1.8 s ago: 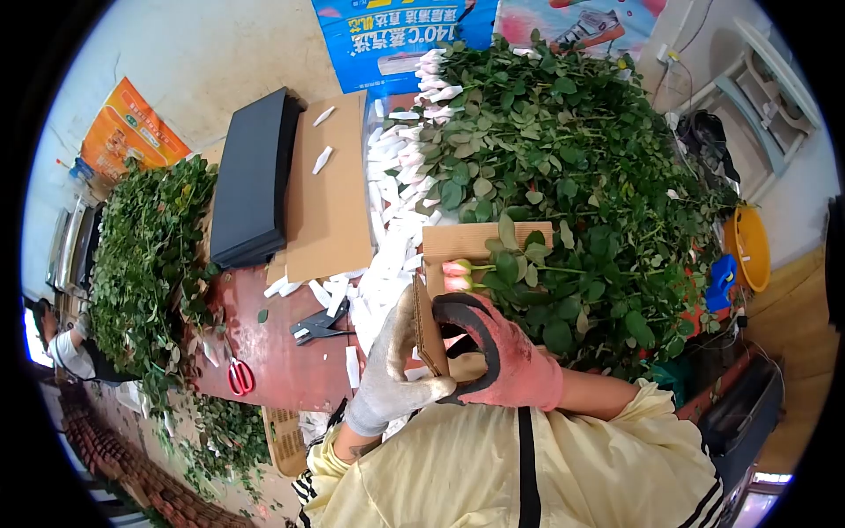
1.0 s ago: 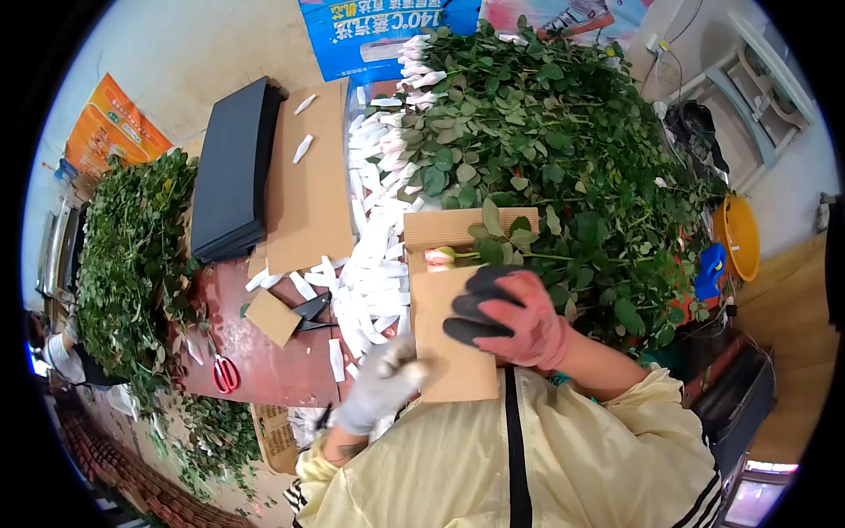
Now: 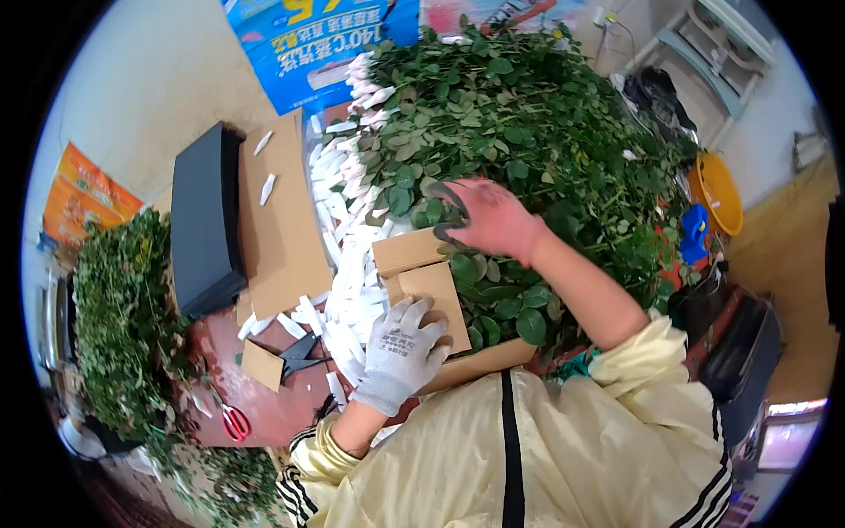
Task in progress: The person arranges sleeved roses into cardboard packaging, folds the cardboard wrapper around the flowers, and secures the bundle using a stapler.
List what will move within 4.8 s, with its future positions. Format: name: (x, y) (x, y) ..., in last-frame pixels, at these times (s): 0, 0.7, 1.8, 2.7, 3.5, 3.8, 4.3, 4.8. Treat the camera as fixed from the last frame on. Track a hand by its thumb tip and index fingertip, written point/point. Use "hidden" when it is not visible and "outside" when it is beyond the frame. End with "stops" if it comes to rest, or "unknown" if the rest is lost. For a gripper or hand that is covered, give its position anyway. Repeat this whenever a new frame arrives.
large rectangular cardboard divider: (434, 301) (452, 332) hidden hidden hidden hidden hidden hidden
cardboard wrapper with roses: (449, 306) (484, 324) (474, 322) (449, 306) stops
black plier stapler: (301, 355) (301, 355) (301, 355) (301, 355) (280, 368) (289, 375) (376, 341) (381, 324)
left hand: (444, 351)/(444, 325) (448, 342)/(443, 290) (430, 298)/(422, 291) (422, 287)/(417, 283) (301, 378)/(265, 361) (303, 387)/(284, 375) (380, 364)/(366, 334) (387, 350)/(375, 324)
right hand: (449, 232)/(450, 208) (516, 385)/(500, 368) (534, 328)/(544, 291) (443, 315)/(440, 283) (425, 305)/(429, 282) stops

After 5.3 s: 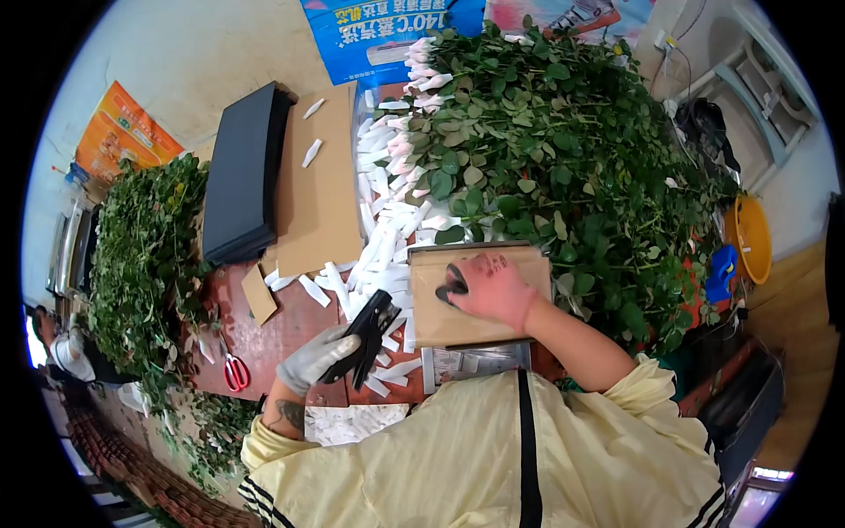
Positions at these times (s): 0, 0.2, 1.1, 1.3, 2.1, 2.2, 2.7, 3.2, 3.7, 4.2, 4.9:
cardboard wrapper with roses: (479, 294) (479, 294) (451, 298) (449, 295) (451, 298) (450, 296) (451, 300) (452, 298) (457, 296) (463, 294) (498, 286)
black plier stapler: (366, 335) (370, 387) (338, 259) (342, 249) (324, 293) (329, 324) (346, 341) (347, 345) (353, 341) (371, 337) (581, 291)
left hand: (363, 343)/(383, 335) (336, 364)/(397, 374) (358, 266)/(327, 237) (363, 258)/(333, 227) (329, 301)/(302, 272) (333, 336)/(308, 299) (348, 356)/(319, 322) (360, 360)/(324, 321) (353, 347)/(330, 317) (344, 336)/(336, 320) (486, 342)/(482, 279)
right hand: (443, 301)/(450, 276) (418, 381)/(397, 335) (450, 285)/(459, 276) (447, 286)/(457, 277) (455, 285)/(459, 273) (450, 285)/(458, 275) (446, 284)/(456, 276) (448, 284)/(457, 275) (449, 285)/(463, 281) (447, 287)/(460, 280) (581, 338)/(542, 303)

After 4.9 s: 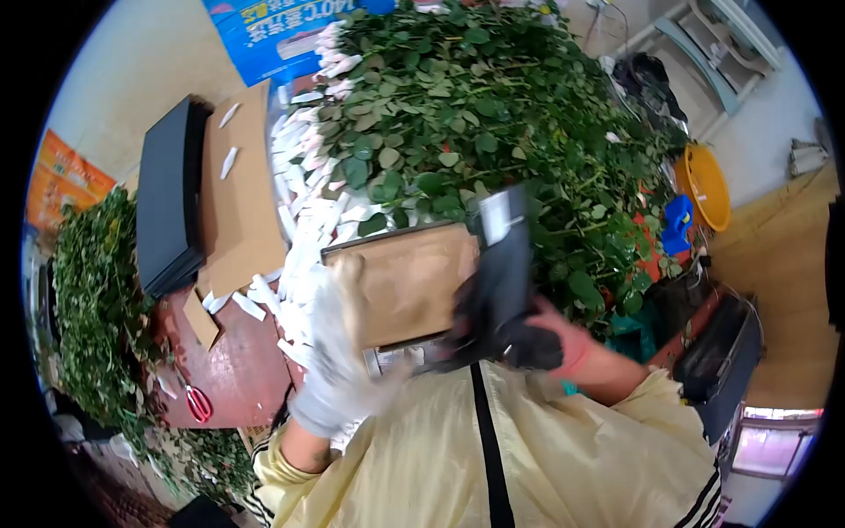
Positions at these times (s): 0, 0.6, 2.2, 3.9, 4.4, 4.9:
cardboard wrapper with roses: (403, 284) (415, 281) (383, 294) (405, 284) stops
black plier stapler: (502, 277) (521, 273) (542, 238) hidden hidden hidden
left hand: (403, 347)/(379, 281) (408, 256)/(390, 255) (416, 281)/(391, 230) (419, 311)/(408, 296) unknown
right hand: (508, 333)/(460, 294) (559, 279)/(535, 242) (567, 284)/(550, 219) (709, 245)/(704, 240) unknown

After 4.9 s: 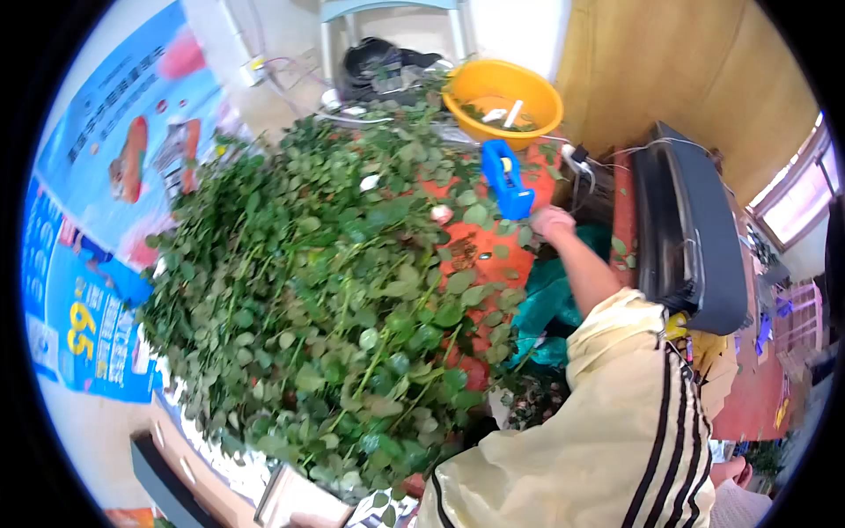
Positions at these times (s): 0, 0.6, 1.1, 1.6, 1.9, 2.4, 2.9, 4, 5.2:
short strip of clear tape: hidden (265, 482) (247, 479) hidden hidden hidden hidden hidden hidden
long strip of clear tape: hidden hidden hidden hidden hidden hidden hidden (584, 259) (331, 477)

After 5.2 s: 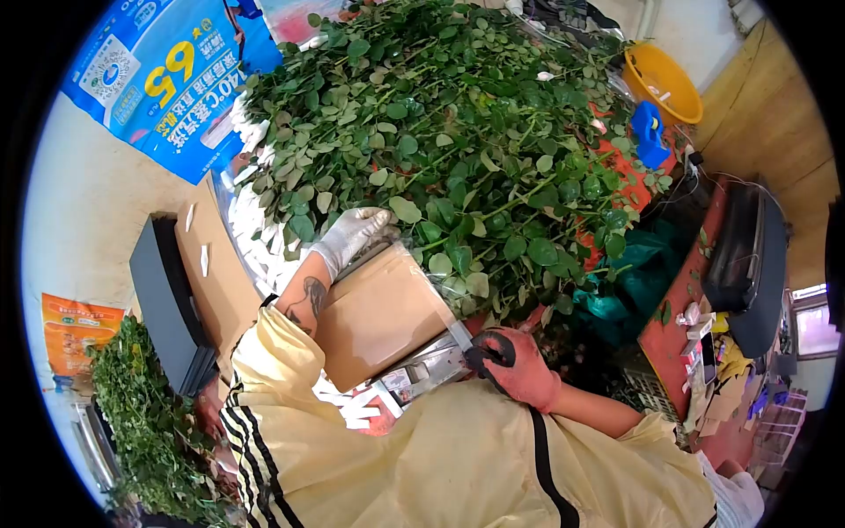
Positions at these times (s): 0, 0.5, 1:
left hand: (384, 212)/(391, 218) (398, 239)/(396, 238) (304, 253)/(298, 231)

